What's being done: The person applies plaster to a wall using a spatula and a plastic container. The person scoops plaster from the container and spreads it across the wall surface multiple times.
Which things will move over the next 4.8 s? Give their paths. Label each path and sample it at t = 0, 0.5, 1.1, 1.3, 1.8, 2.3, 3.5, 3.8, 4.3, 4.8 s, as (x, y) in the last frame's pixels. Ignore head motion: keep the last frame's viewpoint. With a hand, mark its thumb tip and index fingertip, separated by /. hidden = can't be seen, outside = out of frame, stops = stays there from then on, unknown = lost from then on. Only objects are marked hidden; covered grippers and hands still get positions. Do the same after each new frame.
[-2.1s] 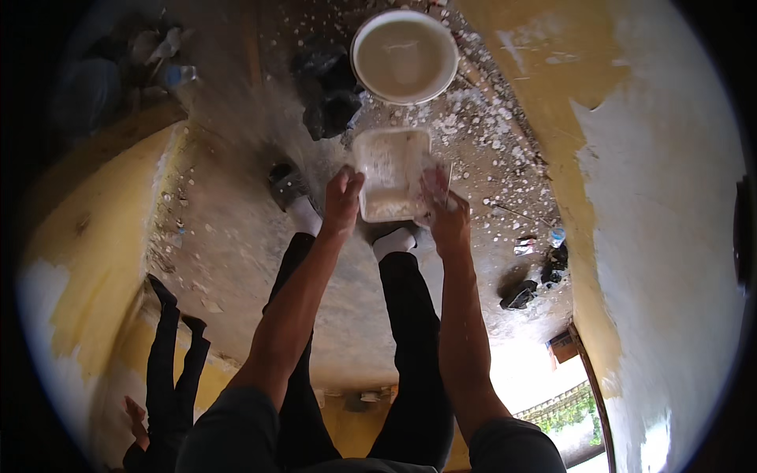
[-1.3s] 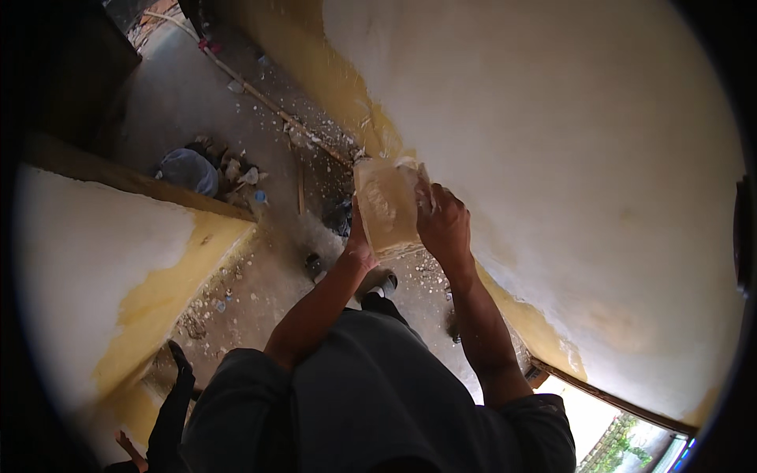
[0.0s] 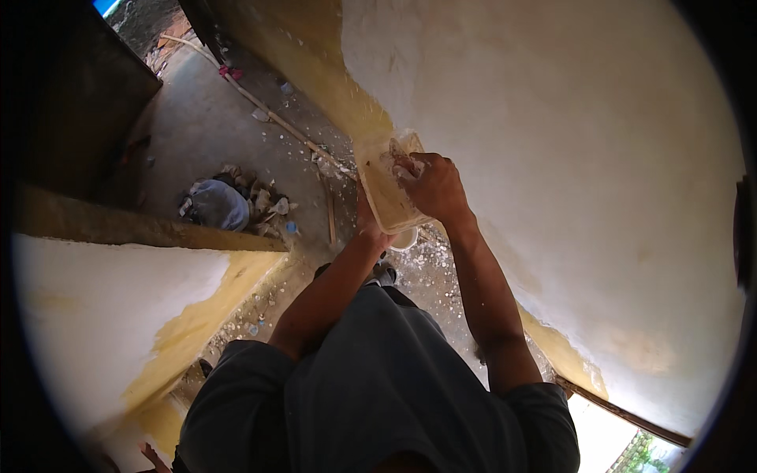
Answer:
rectangular plastic plaster container: (393, 182) (399, 141) (393, 102) (397, 108) (396, 115) (382, 99) (403, 98) (408, 104) (399, 97) (383, 86)
flat plaster-coated spatula: (402, 164) (406, 122) (405, 87) (405, 85) (405, 97) (395, 82) (424, 90) (433, 97) (425, 87) (396, 76)
left hand: (364, 171)/(395, 159) (369, 125)/(406, 120) (373, 83)/(406, 93) (378, 87)/(409, 99) (374, 92)/(408, 102) (359, 73)/(398, 94) (389, 69)/(421, 91) (396, 73)/(427, 98) (383, 69)/(414, 89) (364, 60)/(398, 77)
right hand: (402, 172)/(412, 159) (405, 127)/(414, 115) (405, 87)/(414, 87) (402, 85)/(413, 84) (406, 96)/(420, 91) (387, 81)/(405, 81) (419, 88)/(439, 89) (429, 93)/(452, 97) (421, 83)/(443, 86) (393, 72)/(412, 76)

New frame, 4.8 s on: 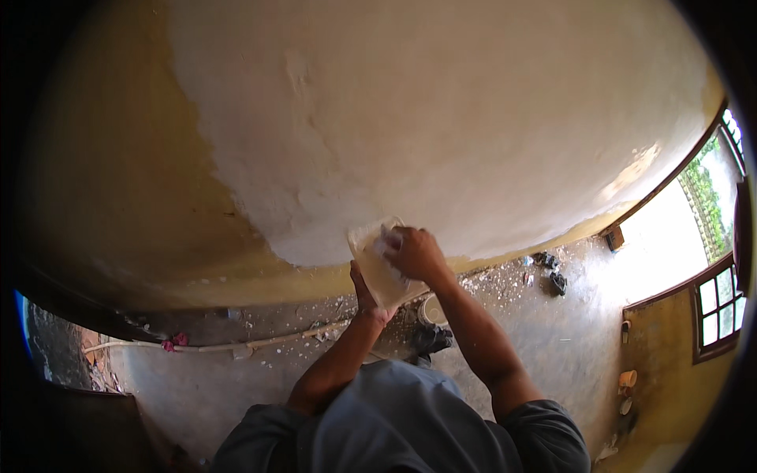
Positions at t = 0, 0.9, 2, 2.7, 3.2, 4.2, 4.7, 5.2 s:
flat plaster-coated spatula: (389, 246) (381, 239) (398, 237) (418, 236) (401, 246) (391, 248) (413, 238) (409, 228)
right hand: (388, 248)/(395, 232) (379, 245)/(385, 229) (395, 244)/(406, 219) (419, 235)/(425, 225) (399, 251)/(409, 232) (388, 254)/(400, 234) (413, 237)/(420, 223) (406, 233)/(411, 220)

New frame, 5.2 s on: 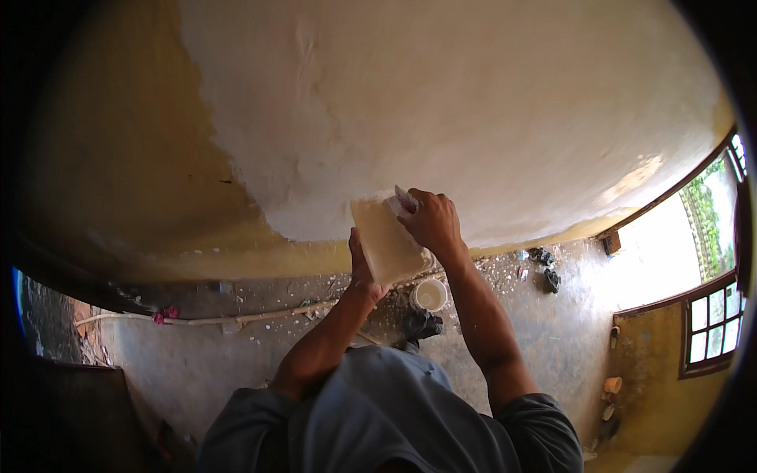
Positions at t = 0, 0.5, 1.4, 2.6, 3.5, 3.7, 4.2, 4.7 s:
flat plaster-coated spatula: (405, 206) (389, 208) (405, 212) (409, 205) (382, 219) (384, 216) (384, 220) (402, 210)
right hand: (402, 211)/(407, 198) (389, 213)/(393, 202) (401, 219)/(412, 208) (406, 207)/(417, 200) (378, 224)/(386, 213) (379, 225)/(389, 208) (381, 226)/(390, 213) (399, 217)/(410, 205)

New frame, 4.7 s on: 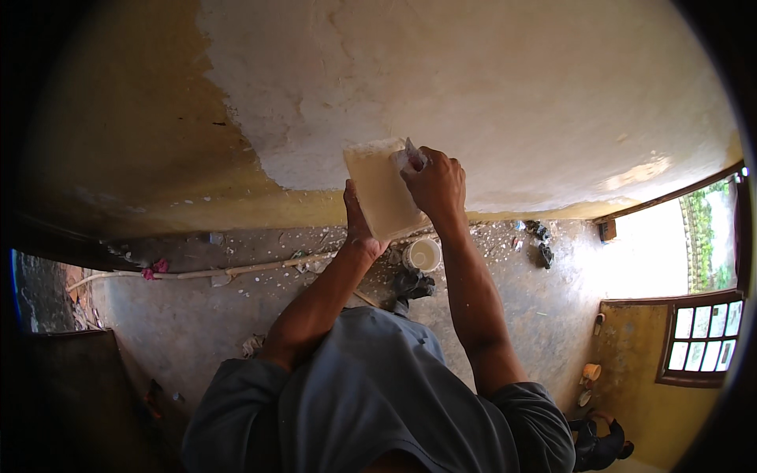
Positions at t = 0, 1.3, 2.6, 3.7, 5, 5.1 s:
flat plaster-coated spatula: (409, 162) (393, 167) (385, 170) (382, 173) (391, 168) (399, 163)
right hand: (406, 169)/(418, 157) (390, 174)/(399, 163) (385, 172)/(393, 170) (376, 181)/(393, 164) (387, 176)/(398, 162) (397, 172)/(408, 159)

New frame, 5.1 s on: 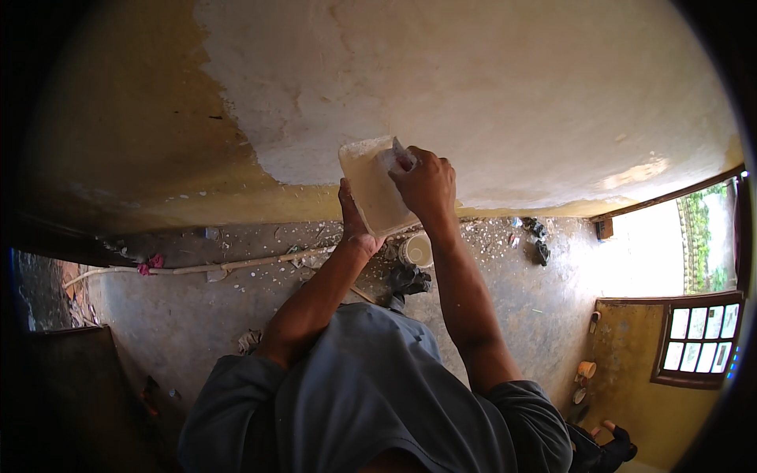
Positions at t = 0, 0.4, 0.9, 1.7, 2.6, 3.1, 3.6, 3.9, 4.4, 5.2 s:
flat plaster-coated spatula: (397, 158) (393, 162) (372, 180) (385, 166) (376, 172) (399, 159) (369, 174) (368, 175) (384, 168) (402, 161)
right hand: (395, 167)/(406, 154) (392, 165)/(400, 163) (372, 184)/(380, 178) (381, 175)/(390, 164) (374, 176)/(383, 168) (400, 161)/(408, 159) (366, 181)/(376, 172) (364, 178)/(375, 170) (385, 166)/(402, 157) (401, 162)/(412, 153)

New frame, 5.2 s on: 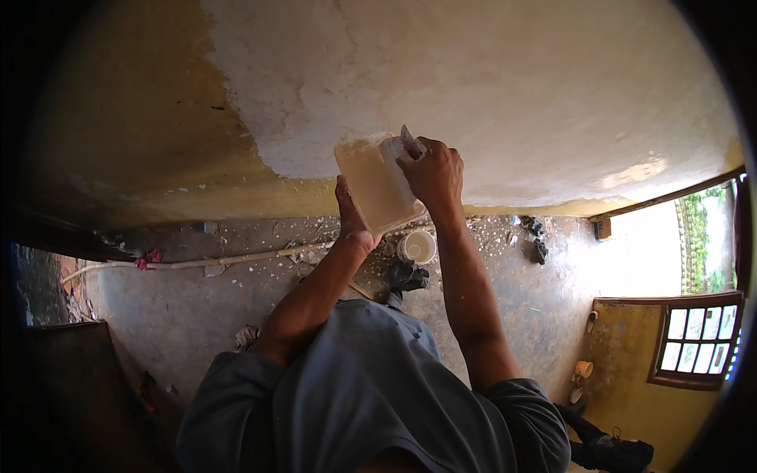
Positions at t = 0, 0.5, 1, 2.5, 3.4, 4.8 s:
flat plaster-coated spatula: (403, 154) (375, 169) (385, 157) (379, 161) (360, 175) (383, 160)
right hand: (401, 154)/(413, 145) (377, 174)/(381, 170) (384, 158)/(395, 146) (379, 164)/(391, 151) (362, 179)/(369, 179) (384, 162)/(391, 160)

